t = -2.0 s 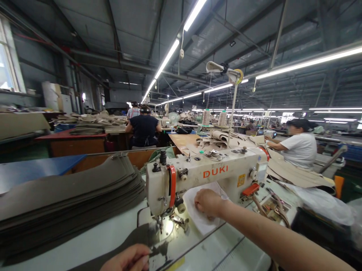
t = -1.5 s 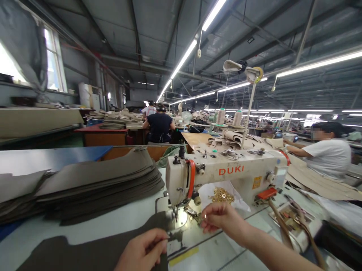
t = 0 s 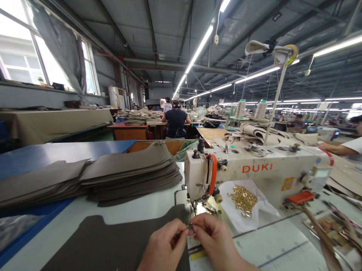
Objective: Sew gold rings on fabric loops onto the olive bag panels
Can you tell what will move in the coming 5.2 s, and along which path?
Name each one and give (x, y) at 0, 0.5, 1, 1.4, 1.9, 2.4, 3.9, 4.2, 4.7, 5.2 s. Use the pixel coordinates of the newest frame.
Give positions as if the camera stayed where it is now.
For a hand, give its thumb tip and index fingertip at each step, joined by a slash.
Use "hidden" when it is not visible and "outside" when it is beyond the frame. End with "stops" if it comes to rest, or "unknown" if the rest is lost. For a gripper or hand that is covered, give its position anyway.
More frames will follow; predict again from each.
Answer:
olive bag panel: (116, 248) (116, 248) (116, 248) (116, 248) (116, 248) (116, 248) (129, 270) stops
gold ring: (191, 227) (190, 226) (191, 228) (189, 236) (188, 234) (191, 231) (189, 232) (188, 230) hidden hidden
olive fabric loop: (188, 227) (188, 226) (187, 226) (186, 237) (186, 235) (190, 231) (187, 235) (189, 234) stops
left hand: (185, 232)/(185, 244) (187, 231)/(186, 233) (189, 224)/(187, 227) (191, 238)/(185, 237) (184, 241)/(181, 239) (190, 239)/(185, 233) (182, 241)/(186, 233) (185, 232)/(190, 240) stops
right hand: (192, 228)/(190, 228) (192, 230)/(187, 228) (191, 229)/(191, 229) (188, 236)/(188, 236) (195, 238)/(192, 244) (194, 236)/(194, 241) (191, 232)/(190, 238) (188, 231)/(190, 238) (198, 234)/(193, 236) (197, 236)/(197, 245)

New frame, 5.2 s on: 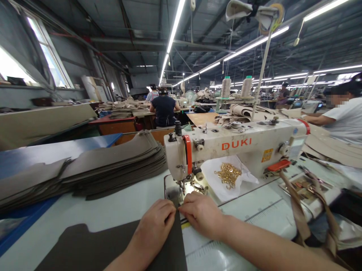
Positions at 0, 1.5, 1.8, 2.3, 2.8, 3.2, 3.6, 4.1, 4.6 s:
olive bag panel: (113, 250) (114, 245) (113, 248) (109, 251) (129, 225) (135, 218) (136, 215) (134, 219) (128, 230)
olive fabric loop: (177, 212) (177, 213) (176, 212) (175, 210) (182, 196) (183, 192) (184, 191) (184, 193) (184, 201)
left hand: (171, 211)/(176, 218) (172, 209)/(177, 215) (172, 210)/(177, 216) (169, 212)/(176, 215) (177, 197)/(183, 201) (178, 192)/(184, 195) (179, 191)/(184, 194) (180, 193)/(185, 197) (179, 199)/(183, 206)
right hand: (184, 212)/(184, 219) (178, 236)/(179, 239) (179, 231)/(177, 227) (179, 227)/(178, 226) (186, 212)/(186, 210) (187, 206)/(187, 205) (187, 205)/(187, 204) (186, 211)/(187, 210) (185, 219)/(188, 219)

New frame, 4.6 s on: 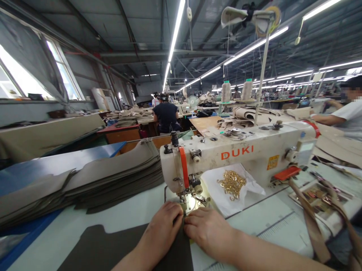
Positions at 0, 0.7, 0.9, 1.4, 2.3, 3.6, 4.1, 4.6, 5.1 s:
olive bag panel: (124, 250) (128, 243) (129, 243) (131, 241) (128, 243) (132, 233) (136, 230) (130, 240) (133, 232)
olive fabric loop: (184, 215) (184, 214) (184, 214) (183, 215) (184, 214) (184, 205) (185, 204) (183, 209) (184, 207)
left hand: (180, 213)/(183, 221) (179, 214)/(182, 221) (179, 214)/(181, 221) (180, 213)/(182, 221) (180, 213)/(182, 222) (180, 204)/(184, 208) (181, 203)/(183, 207) (177, 216)/(183, 207) (177, 216)/(183, 207)
right hand: (186, 236)/(189, 236) (187, 229)/(188, 231) (187, 230)/(188, 230) (186, 235)/(189, 236) (185, 230)/(188, 232) (187, 218)/(190, 219) (187, 217)/(190, 218) (187, 225)/(187, 227) (186, 225)/(190, 227)

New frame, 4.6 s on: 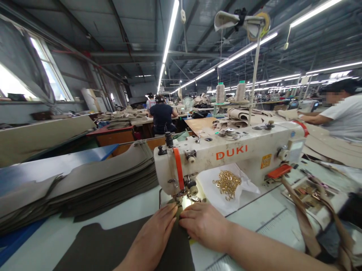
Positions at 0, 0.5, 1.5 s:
olive bag panel: (122, 248) (125, 239) (128, 235)

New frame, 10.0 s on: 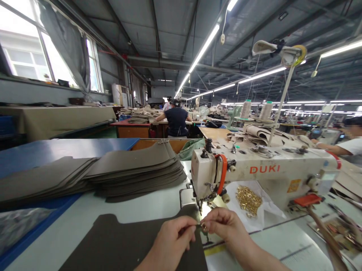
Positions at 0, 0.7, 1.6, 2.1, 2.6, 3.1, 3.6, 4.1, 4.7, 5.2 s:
gold ring: (203, 225) (204, 227) (201, 232) (199, 236) (199, 231) (199, 234) (198, 236) (199, 234) (198, 229) (198, 226)
olive fabric loop: (198, 225) (201, 228) (198, 232) (197, 236) (195, 234) (195, 236) (200, 237) (202, 234) (198, 233) (199, 229)
left hand: (193, 229)/(198, 235) (199, 232)/(198, 234) (197, 234)/(197, 237) (199, 237)/(197, 237) (203, 229)/(195, 230) (204, 237)/(196, 234) (197, 241)/(193, 236) (197, 240)/(196, 239) (198, 233)/(199, 229) (195, 230)/(198, 234)
right hand: (205, 226)/(204, 225) (205, 227)/(204, 223) (202, 238)/(201, 234) (198, 239)/(201, 238) (200, 232)/(200, 232) (201, 235)/(201, 234) (194, 251)/(201, 238) (196, 244)/(203, 236) (201, 237)/(203, 236) (202, 234)/(200, 227)

